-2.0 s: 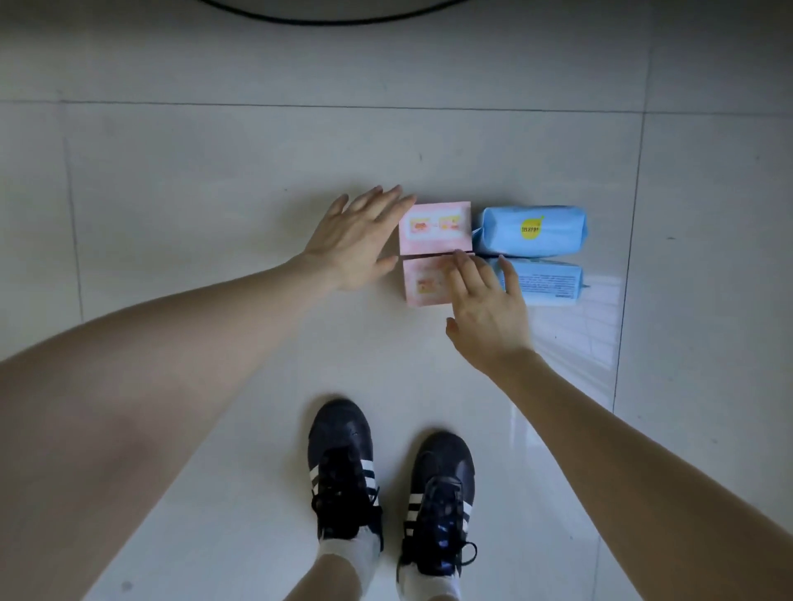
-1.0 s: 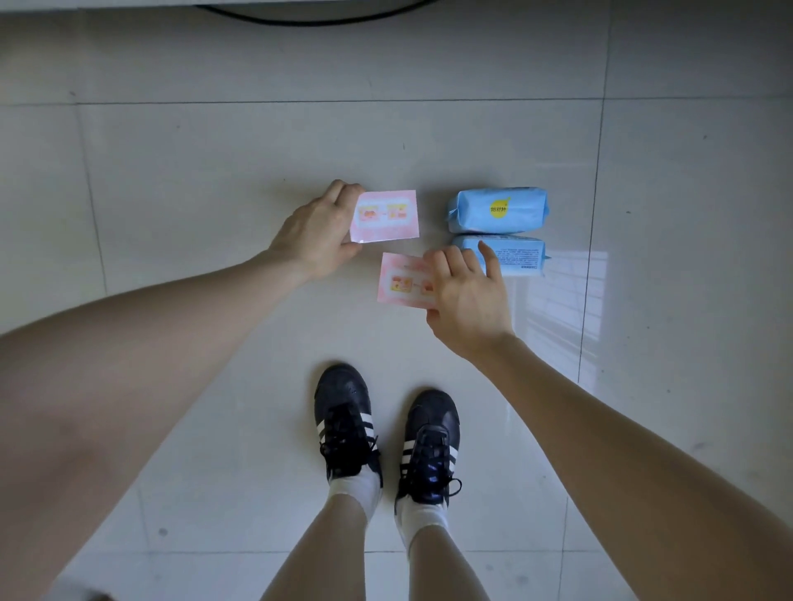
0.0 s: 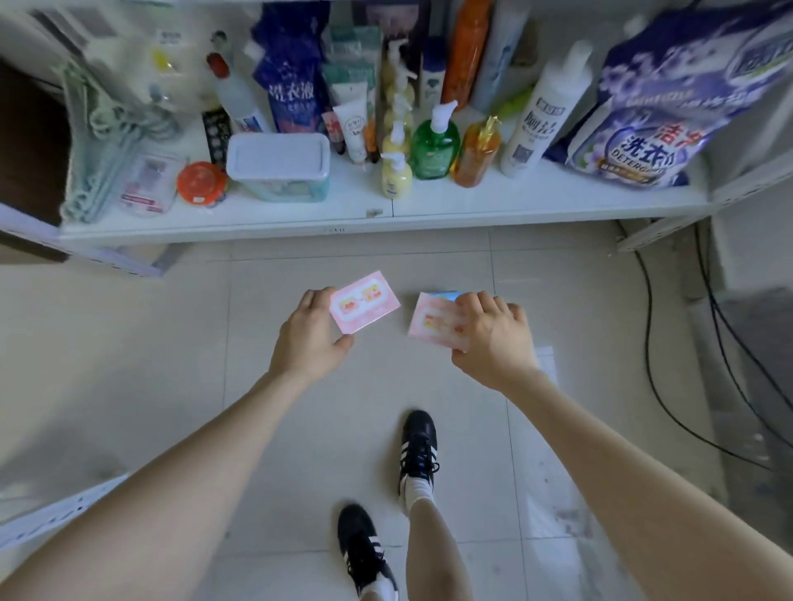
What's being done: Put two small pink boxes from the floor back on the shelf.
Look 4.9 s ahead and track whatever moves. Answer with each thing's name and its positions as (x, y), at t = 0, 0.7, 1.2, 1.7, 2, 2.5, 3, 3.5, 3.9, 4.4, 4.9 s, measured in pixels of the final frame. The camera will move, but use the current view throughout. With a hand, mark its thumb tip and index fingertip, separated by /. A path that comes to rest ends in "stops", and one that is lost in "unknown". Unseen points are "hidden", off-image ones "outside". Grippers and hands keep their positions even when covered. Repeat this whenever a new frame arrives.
small pink box: (442, 321) (392, 182) hidden hidden hidden hidden hidden hidden hidden hidden hidden
left hand: (348, 332)/(336, 291) outside unknown

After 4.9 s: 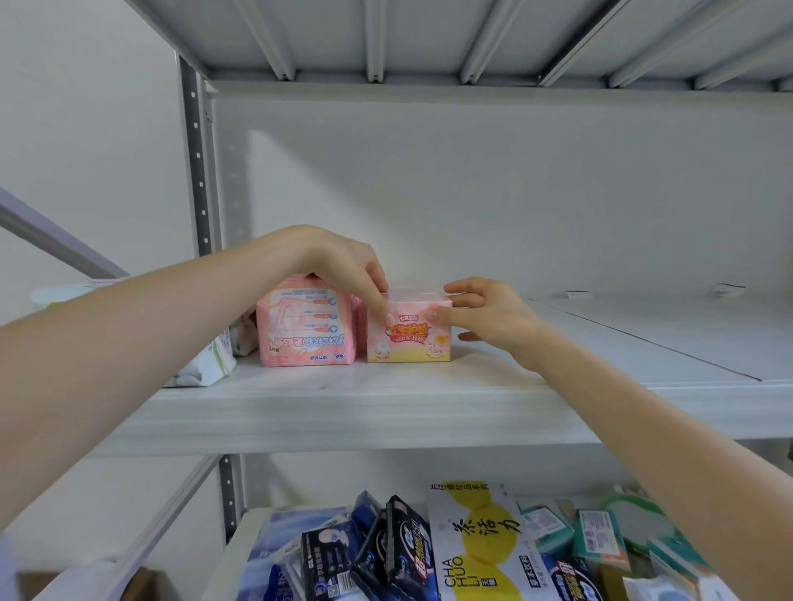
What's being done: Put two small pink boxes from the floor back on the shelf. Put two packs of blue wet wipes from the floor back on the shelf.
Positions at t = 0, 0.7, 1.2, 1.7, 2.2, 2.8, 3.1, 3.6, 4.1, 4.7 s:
left hand: (398, 322)/(389, 305) (404, 339)/(368, 278) outside outside unknown
right hand: (425, 312)/(442, 291) (484, 347)/(495, 304) outside outside unknown

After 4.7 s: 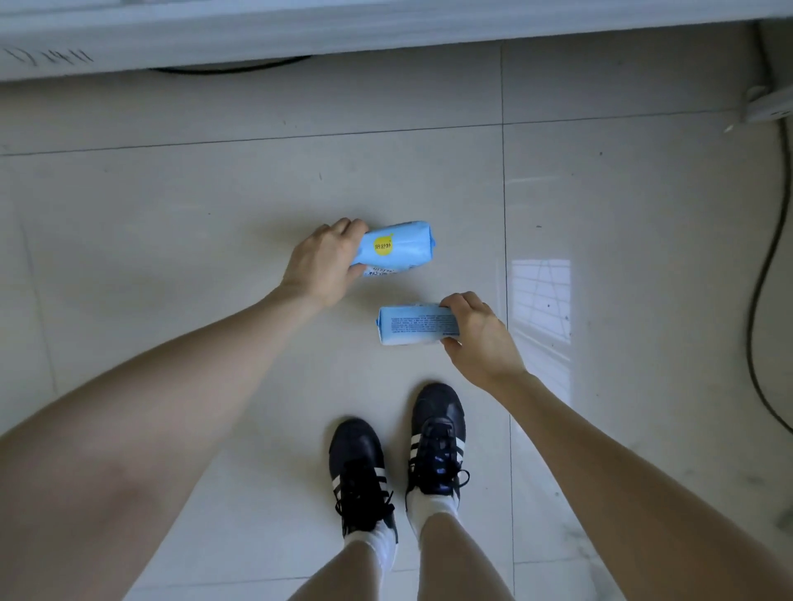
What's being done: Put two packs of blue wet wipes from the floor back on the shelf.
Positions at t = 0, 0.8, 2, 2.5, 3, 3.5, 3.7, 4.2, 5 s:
blue wet wipes pack: (419, 325) outside hidden hidden hidden hidden hidden hidden hidden
left hand: (360, 261)/(354, 236) (128, 494)/(55, 366) unknown
right hand: (453, 335)/(444, 306) outside/(580, 558) unknown

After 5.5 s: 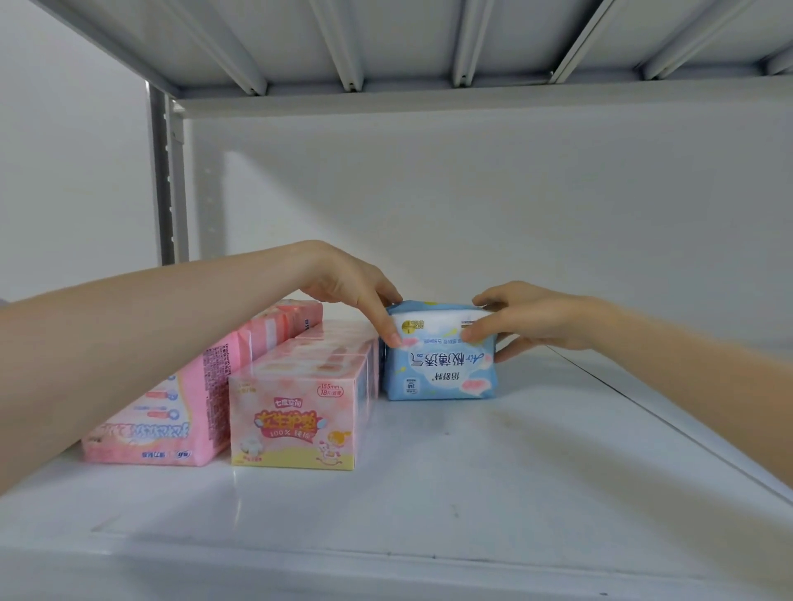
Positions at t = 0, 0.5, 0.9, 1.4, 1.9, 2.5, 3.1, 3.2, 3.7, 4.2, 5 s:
left hand: (394, 345)/(401, 317) (396, 338)/(396, 306) (401, 336)/(393, 302) (404, 307)/(388, 273) (316, 561)/(307, 421) unknown
right hand: (461, 339)/(465, 319) (449, 337)/(459, 328) (447, 331)/(467, 307) (464, 319)/(495, 285) (489, 579)/(510, 435) unknown

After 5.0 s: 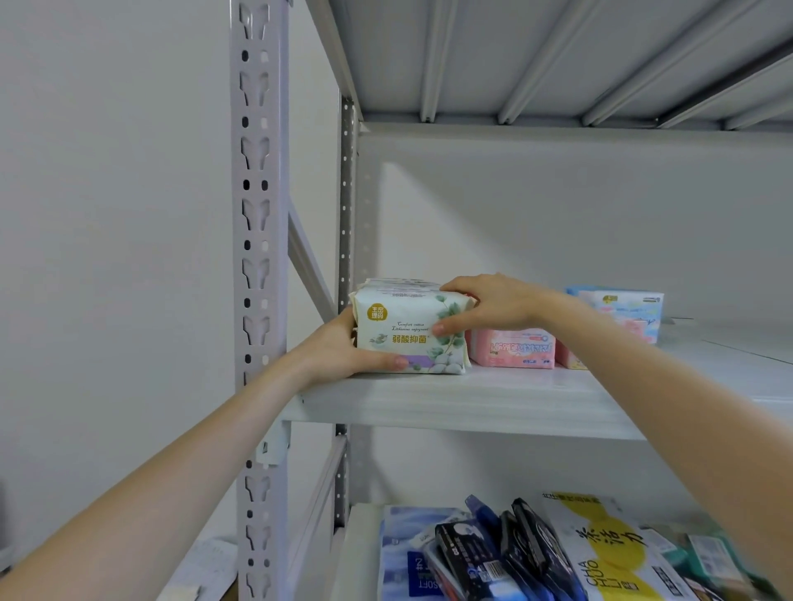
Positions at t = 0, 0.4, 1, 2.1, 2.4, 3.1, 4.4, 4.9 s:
left hand: (409, 365)/(389, 310) (420, 364)/(358, 256) (496, 323)/(469, 288) (503, 313)/(488, 277) (574, 336)/(541, 277) (583, 341)/(556, 308) (627, 296)/(595, 252) (610, 309)/(576, 283)
right hand: (429, 326)/(434, 301) (471, 337)/(483, 277) (562, 321)/(566, 277) (558, 304)/(544, 284) (649, 308)/(625, 287) (617, 352)/(595, 333) (676, 296)/(666, 249) (640, 310)/(621, 275)

